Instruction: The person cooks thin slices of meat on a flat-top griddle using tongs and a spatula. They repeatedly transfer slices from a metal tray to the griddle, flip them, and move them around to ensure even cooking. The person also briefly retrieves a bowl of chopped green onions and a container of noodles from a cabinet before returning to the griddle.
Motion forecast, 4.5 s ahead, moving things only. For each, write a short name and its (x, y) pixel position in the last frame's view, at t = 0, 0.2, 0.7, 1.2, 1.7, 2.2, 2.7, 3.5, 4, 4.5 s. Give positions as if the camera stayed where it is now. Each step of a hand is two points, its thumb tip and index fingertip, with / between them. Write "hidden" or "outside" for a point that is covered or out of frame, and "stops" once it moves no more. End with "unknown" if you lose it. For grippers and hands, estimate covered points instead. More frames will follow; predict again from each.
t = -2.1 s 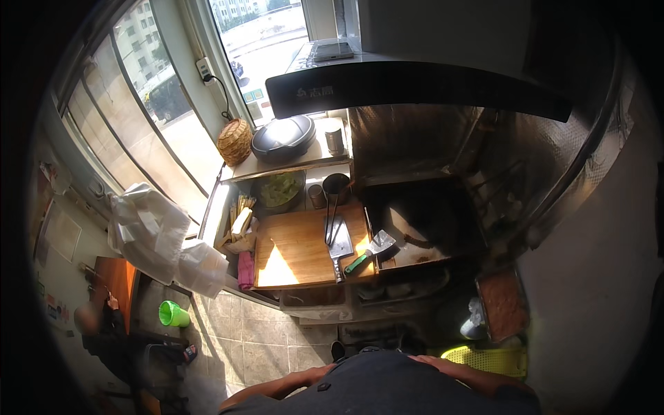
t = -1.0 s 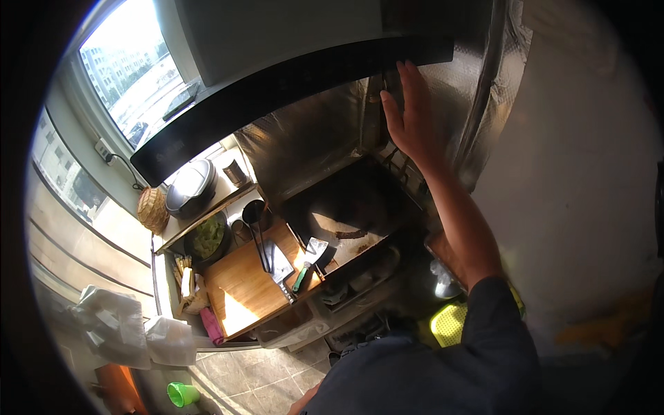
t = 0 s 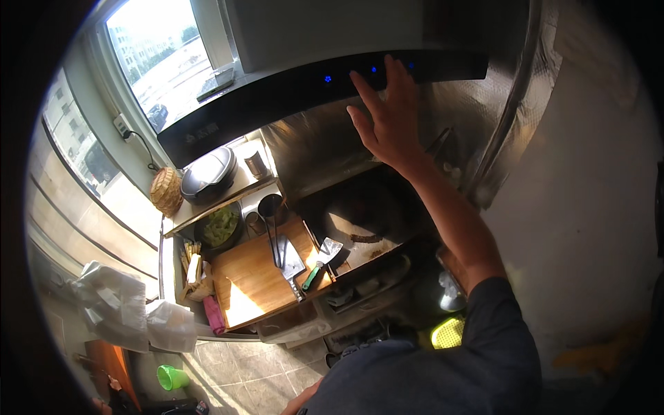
cooking oil bottle with green label: (452, 176) (452, 176) (452, 176) (452, 176) (452, 176) (452, 176) (452, 176) (446, 192) (422, 207) (388, 255)
right hand: (353, 108)/(356, 76) (353, 108)/(358, 73) (356, 109)/(364, 74) (355, 109)/(362, 75) (352, 109)/(359, 75) (351, 110)/(356, 75) (367, 203)/(369, 187) (440, 197)/(454, 194) (421, 203)/(424, 200) (375, 248)/(374, 253)

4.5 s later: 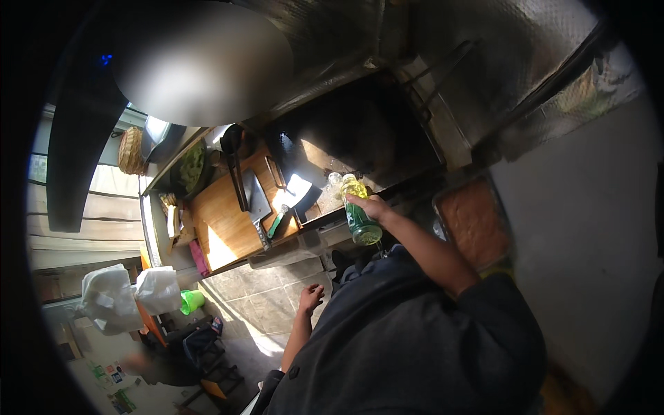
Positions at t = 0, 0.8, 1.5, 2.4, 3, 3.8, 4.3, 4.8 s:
metal tongs: hidden hidden hidden (403, 143) (460, 233) (452, 224) (454, 223) (487, 252)
cooking oil bottle with green label: (359, 211) (358, 213) (463, 132) stops
left hand: (323, 285)/(319, 283) (330, 286)/(326, 285) (326, 288)/(323, 287) (284, 225)/(276, 217) (280, 218)/(277, 216) (294, 202)/(290, 206) (296, 201)/(291, 205) (301, 201)/(298, 204)
right hand: (347, 196)/(347, 200) (345, 199)/(346, 204) (436, 157)/(443, 149) (421, 168)/(435, 154) (455, 251)/(459, 254) (452, 240)/(454, 245) (451, 242)/(455, 245) (477, 270)/(475, 274)

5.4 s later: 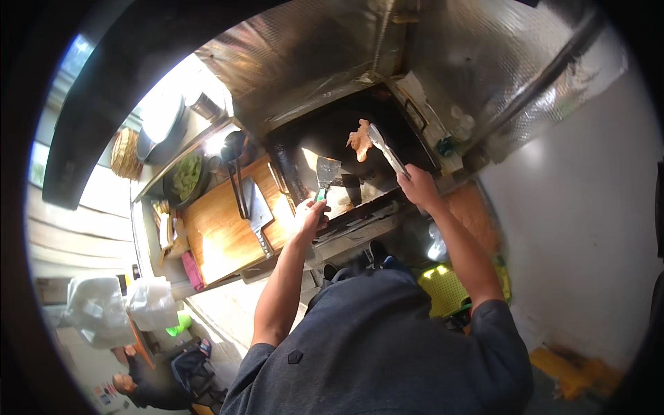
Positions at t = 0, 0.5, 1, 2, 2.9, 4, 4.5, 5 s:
green-handled metal spatula: (326, 179) (309, 176) (320, 173) (325, 185) (312, 183) (311, 156) (291, 158) (300, 160)
metal tongs: (388, 153) (349, 162) (360, 165) (360, 173) (342, 159) (353, 178) (464, 226) (472, 235)
thin meat slice: (360, 139) (338, 146) (340, 156) (338, 153) stops
left hand: (324, 202)/(324, 205) (309, 197)/(310, 201) (315, 187)/(316, 189) (319, 198)/(321, 201) (306, 196)/(310, 197) (311, 169)/(312, 169) (297, 169)/(300, 172) (307, 175)/(311, 181)
right hand: (400, 174)/(408, 178) (371, 170)/(374, 168) (374, 184)/(380, 182) (377, 191)/(381, 190) (352, 172)/(355, 171) (364, 198)/(369, 196) (459, 244)/(460, 250) (468, 249)/(469, 254)

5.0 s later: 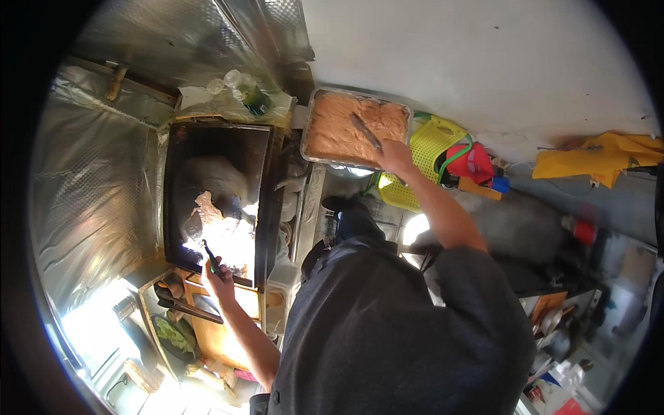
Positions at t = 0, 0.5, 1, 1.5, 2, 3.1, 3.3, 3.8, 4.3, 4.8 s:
green-handled metal spatula: (201, 241) (211, 243) (209, 244) (209, 244) (216, 244) (220, 227) (220, 222) (219, 217) (215, 211) (226, 229)
metal tongs: (367, 135) (345, 131) (352, 136) (359, 130) (374, 124) (246, 190) (239, 180) (234, 171) (229, 167) (242, 183)
left hand: (206, 260)/(213, 259) (217, 264)/(222, 264) (217, 265)/(222, 264) (216, 265)/(221, 264) (224, 265)/(229, 264) (235, 241)/(234, 235) (233, 239)/(232, 237) (233, 232)/(234, 232) (224, 219)/(224, 218) (237, 246)/(243, 245)
right hand: (377, 150)/(384, 151) (354, 147)/(360, 150) (357, 148)/(361, 158) (368, 147)/(374, 150) (389, 150)/(395, 153) (267, 178)/(268, 169) (260, 178)/(265, 169) (253, 170)/(260, 167) (248, 173)/(255, 167) (265, 182)/(271, 175)

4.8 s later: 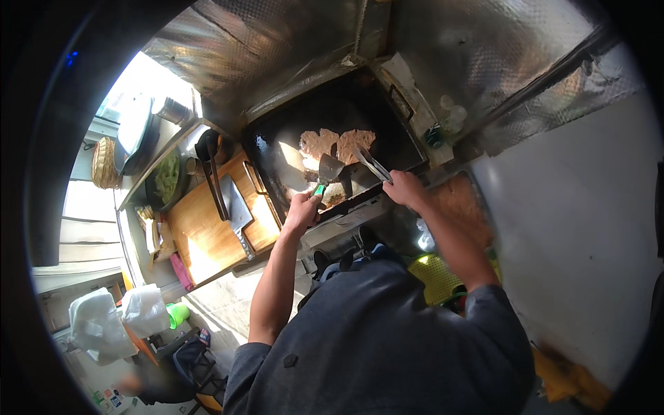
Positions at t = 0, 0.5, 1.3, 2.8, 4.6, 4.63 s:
green-handled metal spatula: (327, 175) (288, 173) (301, 169) (284, 166) (284, 175) (284, 173)
metal tongs: (373, 165) (356, 196) (367, 170) (341, 152) (473, 257) (475, 263)
left hand: (320, 195)/(322, 199) (289, 194)/(293, 195) (302, 188)/(302, 183) (288, 187)/(287, 187) (271, 192)/(275, 198) (269, 191)/(274, 197)
right hand: (389, 184)/(395, 184) (363, 202)/(364, 211) (378, 191)/(385, 193) (354, 174)/(361, 173) (461, 268)/(462, 273) (465, 274)/(465, 278)

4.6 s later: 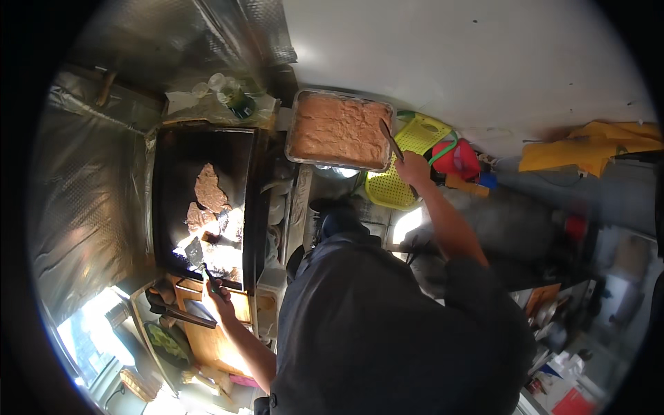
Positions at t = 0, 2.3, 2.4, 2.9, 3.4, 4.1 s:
green-handled metal spatula: (199, 260) (198, 252) (197, 261) (183, 236) (183, 223) (185, 233)
metal tongs: (393, 143) (198, 192) (197, 195) (192, 182) (198, 179) (202, 200)
small thin meat slice: hidden (176, 208) (176, 213) (181, 199) stops
left hand: (206, 281)/(213, 280) (207, 263)/(206, 265) (209, 270)/(209, 273) (195, 242)/(191, 242) (191, 231)/(198, 232) (191, 244)/(197, 244)
right hand: (395, 161)/(401, 163) (216, 188)/(223, 179) (216, 190)/(223, 181) (209, 178)/(214, 171) (214, 180)/(220, 175) (223, 195)/(228, 193)

